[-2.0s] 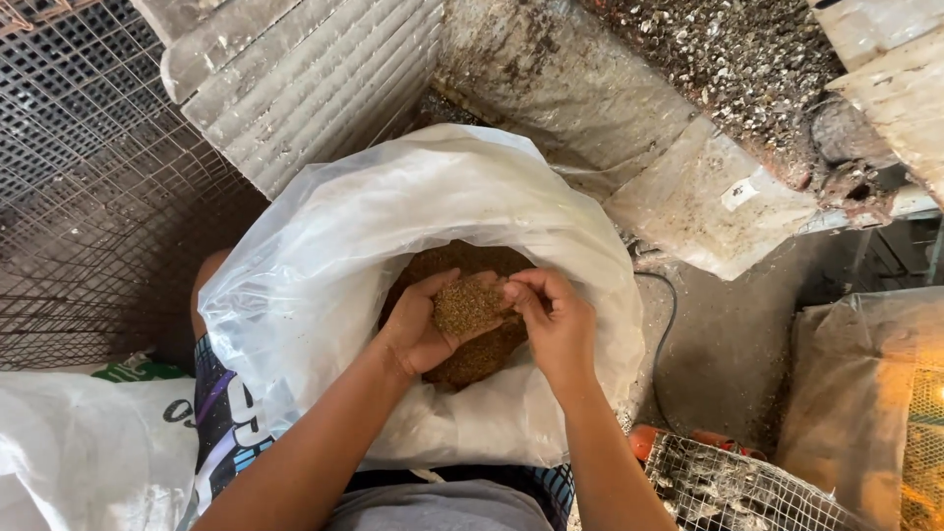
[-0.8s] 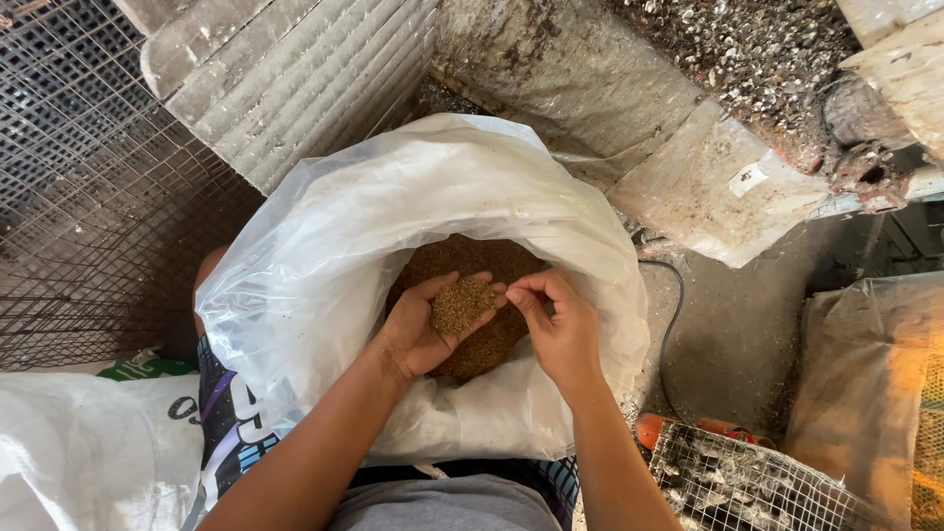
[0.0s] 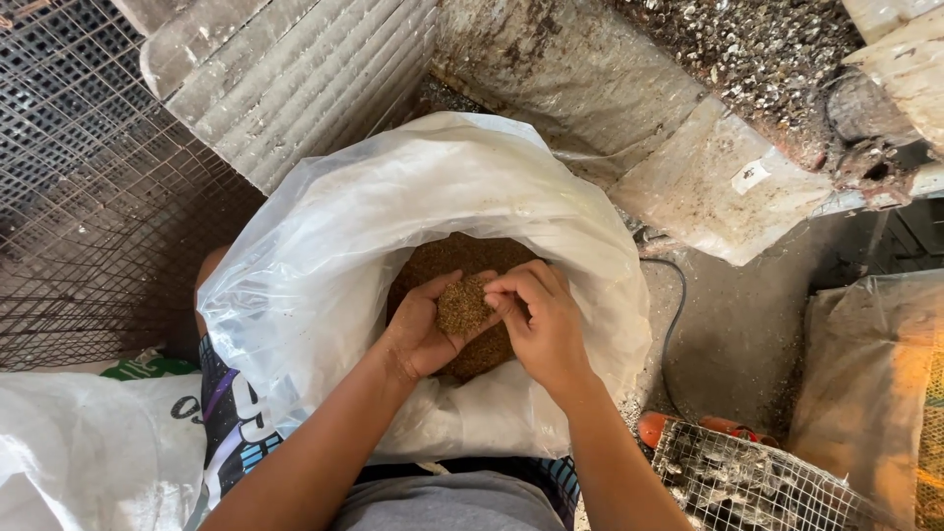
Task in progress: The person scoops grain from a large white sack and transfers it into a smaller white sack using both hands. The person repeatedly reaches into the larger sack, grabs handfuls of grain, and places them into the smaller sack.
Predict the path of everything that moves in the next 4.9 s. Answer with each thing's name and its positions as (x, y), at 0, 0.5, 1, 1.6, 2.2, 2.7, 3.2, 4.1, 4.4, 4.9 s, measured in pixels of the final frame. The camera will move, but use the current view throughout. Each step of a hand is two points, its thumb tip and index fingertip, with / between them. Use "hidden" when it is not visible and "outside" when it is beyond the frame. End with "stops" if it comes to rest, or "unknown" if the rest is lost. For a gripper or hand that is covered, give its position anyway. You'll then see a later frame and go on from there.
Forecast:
handful of brown grain: (463, 304) (464, 304) (464, 306) (465, 308) (462, 310) (467, 314) (469, 308) outside outside hidden
left hand: (458, 270)/(487, 272) (455, 271)/(486, 272) (460, 275)/(491, 274) (459, 276)/(490, 276) (460, 275)/(488, 275) (466, 278)/(487, 279) (473, 273)/(495, 279) outside outside outside
right hand: (485, 290)/(493, 292) (505, 284)/(499, 286) (505, 288)/(503, 294) (506, 283)/(514, 315) (483, 285)/(491, 308) (483, 295)/(508, 312) (563, 279)/(538, 269) (430, 285)/(436, 296) (415, 292)/(416, 300) (432, 292)/(443, 303)

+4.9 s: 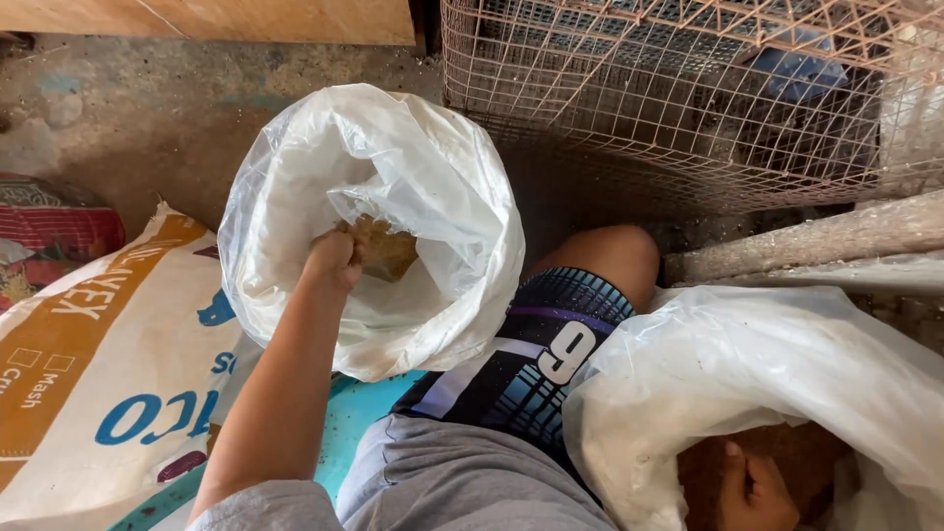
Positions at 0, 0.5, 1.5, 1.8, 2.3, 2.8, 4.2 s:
left hand: (353, 249)/(352, 223) (355, 246)/(356, 232) (348, 236)/(356, 237) (342, 245)/(359, 237) (348, 238)/(356, 229) (341, 227)/(335, 218) (417, 191)/(398, 178)
right hand: (734, 445)/(727, 459) (695, 459)/(706, 430) (686, 453)/(702, 427) (685, 451)/(699, 428) (685, 450)/(697, 430) (685, 451)/(699, 430) (768, 503)/(768, 474)

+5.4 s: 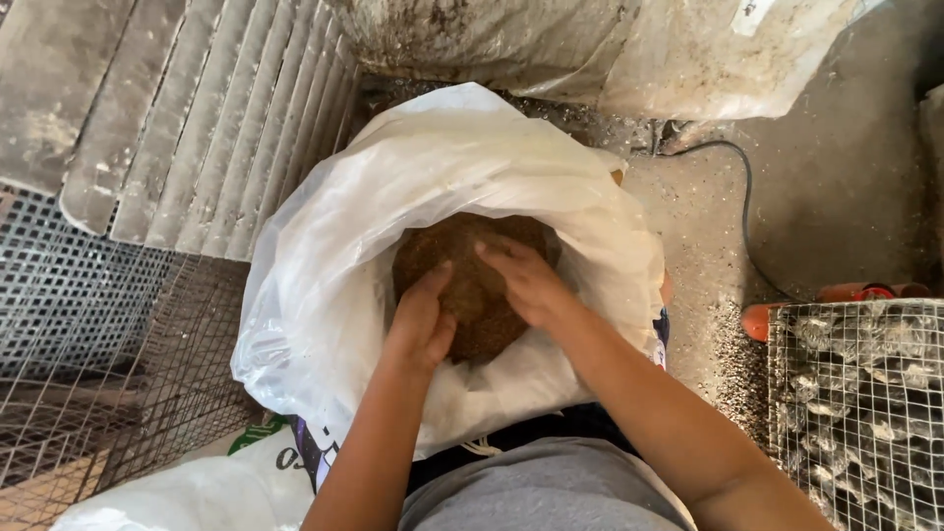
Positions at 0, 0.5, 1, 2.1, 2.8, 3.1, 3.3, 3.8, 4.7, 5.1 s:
handful of brown grain: hidden hidden hidden hidden (436, 291) (438, 297) (447, 290) (449, 290) (453, 291) (462, 287)
left hand: (458, 247)/(450, 249) (446, 244)/(458, 242) (437, 245)/(458, 241) (428, 262)/(440, 274) (429, 255)/(453, 251) (424, 248)/(452, 241) (423, 243)/(463, 242) (419, 247)/(424, 255) (444, 262)/(460, 261) (457, 254)/(476, 250)
right hand: (479, 244)/(474, 237) (453, 254)/(447, 238) (451, 247)/(455, 234) (457, 293)/(455, 264) (445, 250)/(438, 237) (443, 246)/(435, 225) (458, 232)/(459, 212) (452, 287)/(464, 250) (442, 312)/(440, 269) (477, 247)/(470, 240)

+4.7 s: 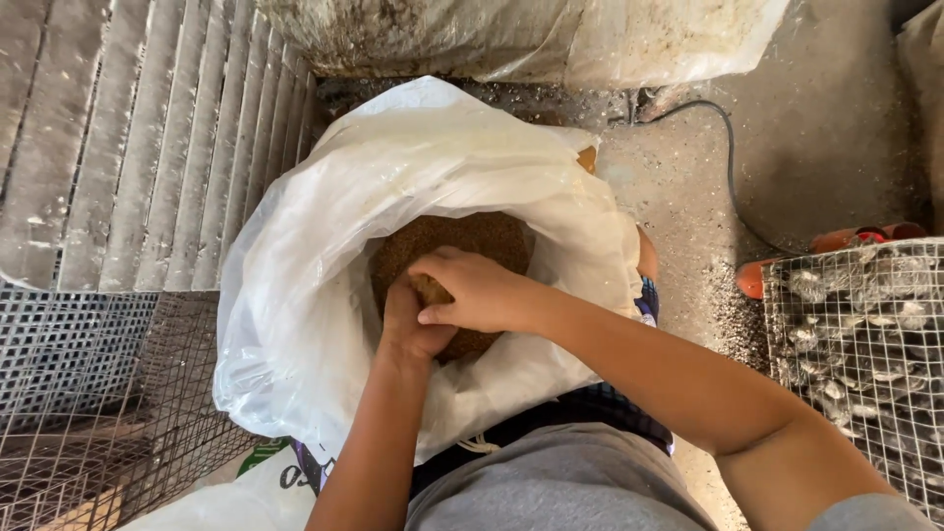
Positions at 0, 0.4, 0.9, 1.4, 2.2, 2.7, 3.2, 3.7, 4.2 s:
handful of brown grain: (431, 294) (440, 288) (433, 288) (449, 289) (243, 489) outside hidden hidden hidden
left hand: (422, 264)/(438, 261) (431, 256)/(450, 249) (422, 254)/(446, 246) (442, 252)/(464, 244) (219, 433)/(243, 429) outside outside outside outside
right hand: (417, 319)/(412, 275) (443, 249)/(436, 242) (486, 216)/(457, 227) (458, 249)/(453, 254) (460, 263)/(443, 260) (465, 246)/(452, 241) (467, 228)/(462, 229) (448, 225)/(447, 229) (451, 224)/(453, 231)

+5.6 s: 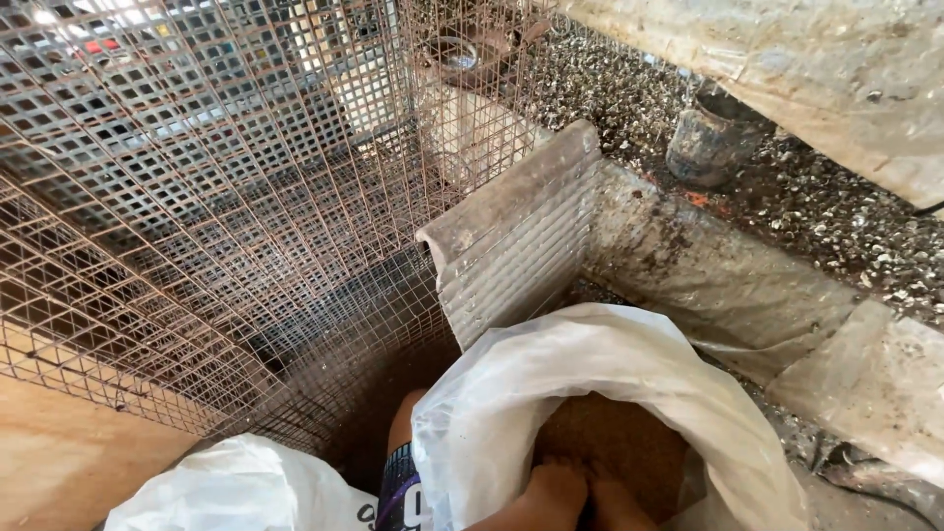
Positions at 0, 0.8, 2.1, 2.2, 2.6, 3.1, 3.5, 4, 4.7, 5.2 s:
small handful of brown grain: hidden hidden hidden hidden hidden (564, 480) (571, 484) (547, 461) (550, 466) (561, 444)
left hand: (576, 482)/(575, 462) (579, 427)/(598, 434) (571, 445)/(555, 442) (571, 441)/(553, 442) (569, 451)/(561, 448) (559, 447)/(577, 451) (582, 451)/(586, 448) (569, 456)/(571, 464) (576, 473)/(571, 468) (591, 443)/(575, 450)

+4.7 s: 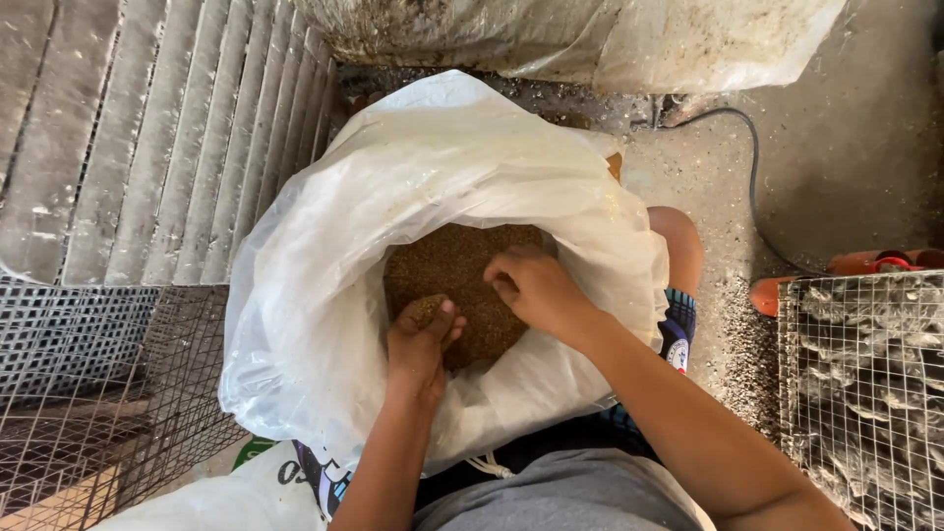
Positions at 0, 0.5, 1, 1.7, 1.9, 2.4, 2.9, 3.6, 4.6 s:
small handful of brown grain: (423, 313) (413, 294) (421, 302) (415, 308) (415, 311) hidden hidden hidden hidden
left hand: (448, 303)/(445, 298) (438, 276)/(433, 287) (448, 294)/(445, 287) (433, 289)/(441, 303) (433, 290)/(443, 305) (436, 285)/(442, 288) (376, 280)/(406, 267) (410, 289)/(414, 273) (410, 298)/(407, 277)
right hand: (498, 287)/(489, 284) (490, 265)/(486, 266) (480, 281)/(478, 279) (480, 271)/(491, 286) (474, 277)/(493, 291) (477, 306)/(487, 310) (485, 277)/(497, 287) (478, 272)/(494, 283) (462, 284)/(462, 273)

